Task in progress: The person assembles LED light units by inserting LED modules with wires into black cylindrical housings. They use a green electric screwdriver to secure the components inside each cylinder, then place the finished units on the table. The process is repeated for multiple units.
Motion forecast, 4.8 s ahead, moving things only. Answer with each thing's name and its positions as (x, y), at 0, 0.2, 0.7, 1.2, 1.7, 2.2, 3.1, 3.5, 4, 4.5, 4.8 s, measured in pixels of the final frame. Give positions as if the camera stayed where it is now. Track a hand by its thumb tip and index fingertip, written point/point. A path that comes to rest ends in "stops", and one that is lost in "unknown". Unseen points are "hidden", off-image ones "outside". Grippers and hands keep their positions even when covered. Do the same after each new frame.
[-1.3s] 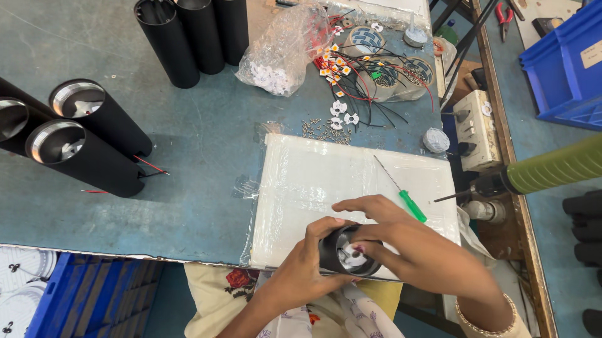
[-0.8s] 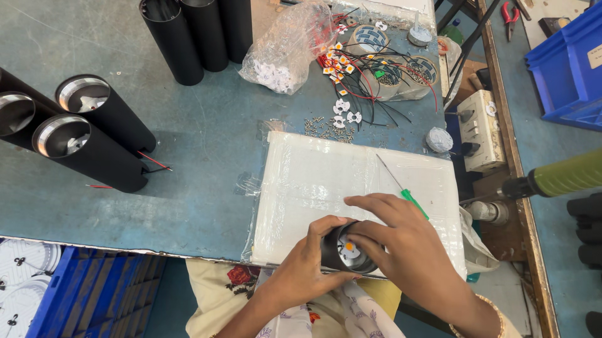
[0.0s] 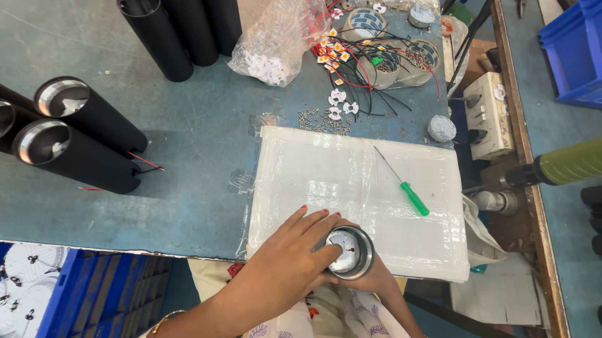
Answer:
black cylindrical housing with LED module: (348, 253) (347, 253) (346, 252) (346, 252) (348, 255) (346, 256) (350, 246) (352, 241) (334, 243) (327, 245) (327, 245)
green electric screwdriver: (564, 163) (564, 163) (564, 163) (564, 163) (564, 163) (564, 163) (564, 163) (564, 163) (564, 163) outside outside
left hand: (331, 281)/(337, 253) (332, 281)/(338, 253) (332, 277)/(341, 249) (334, 275)/(337, 248) (324, 271)/(337, 246) (333, 262)/(332, 248) (346, 287)/(336, 261) (344, 284)/(339, 255) (337, 276)/(337, 246) stops
right hand: (328, 279)/(338, 223) (327, 280)/(336, 221) (325, 279)/(332, 224) (325, 280)/(331, 227) (326, 279)/(332, 222) (325, 278)/(325, 226) (331, 116)/(327, 113) (324, 121)/(323, 119) (361, 156)/(360, 149) (443, 199)/(442, 193) (444, 199)/(442, 194)

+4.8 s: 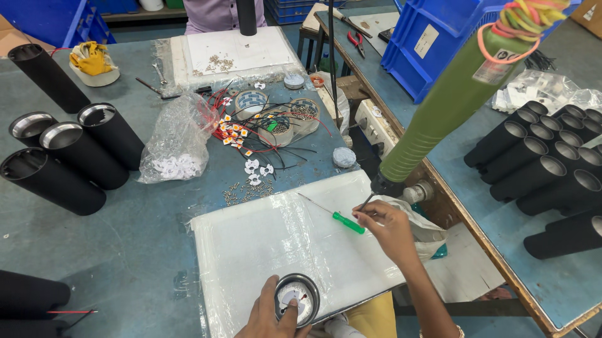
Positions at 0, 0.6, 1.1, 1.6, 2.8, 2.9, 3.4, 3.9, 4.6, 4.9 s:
black cylindrical housing with LED module: (296, 300) (297, 297) (298, 297) (298, 296) (300, 288) (296, 291) (289, 297) stops
green electric screwdriver: (444, 108) (462, 111) (439, 127) (424, 129) (220, 136) (223, 136) (245, 120) (248, 121) (256, 115) (257, 112)
left hand: (307, 323)/(291, 298) (307, 330)/(295, 297) (308, 331)/(294, 298) (306, 332)/(293, 301) (311, 330)/(298, 302) (310, 331)/(299, 302) (230, 206)/(225, 198) (232, 196)/(233, 192) (213, 192)/(220, 193) (213, 191)/(220, 194)
right hand: (357, 216)/(356, 212) (376, 224)/(382, 217) (361, 231)/(361, 224) (455, 161)/(401, 125) (255, 130)/(222, 138) (260, 130)/(225, 140) (285, 116)/(243, 126) (293, 115)/(244, 125) (309, 112)/(245, 117) (309, 112)/(247, 116)

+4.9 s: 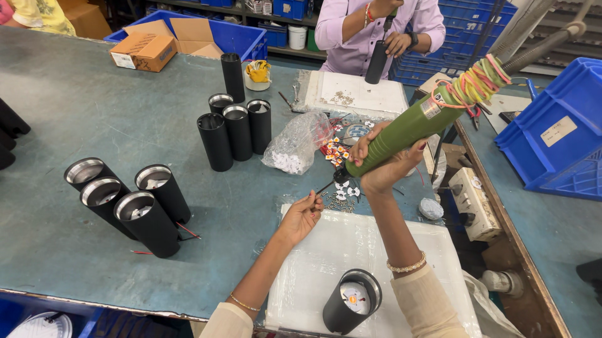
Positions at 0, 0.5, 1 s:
green electric screwdriver: (406, 130) (405, 131) (424, 135)
right hand: (430, 147)/(374, 139) (426, 151)/(371, 141) (457, 152)/(392, 144)

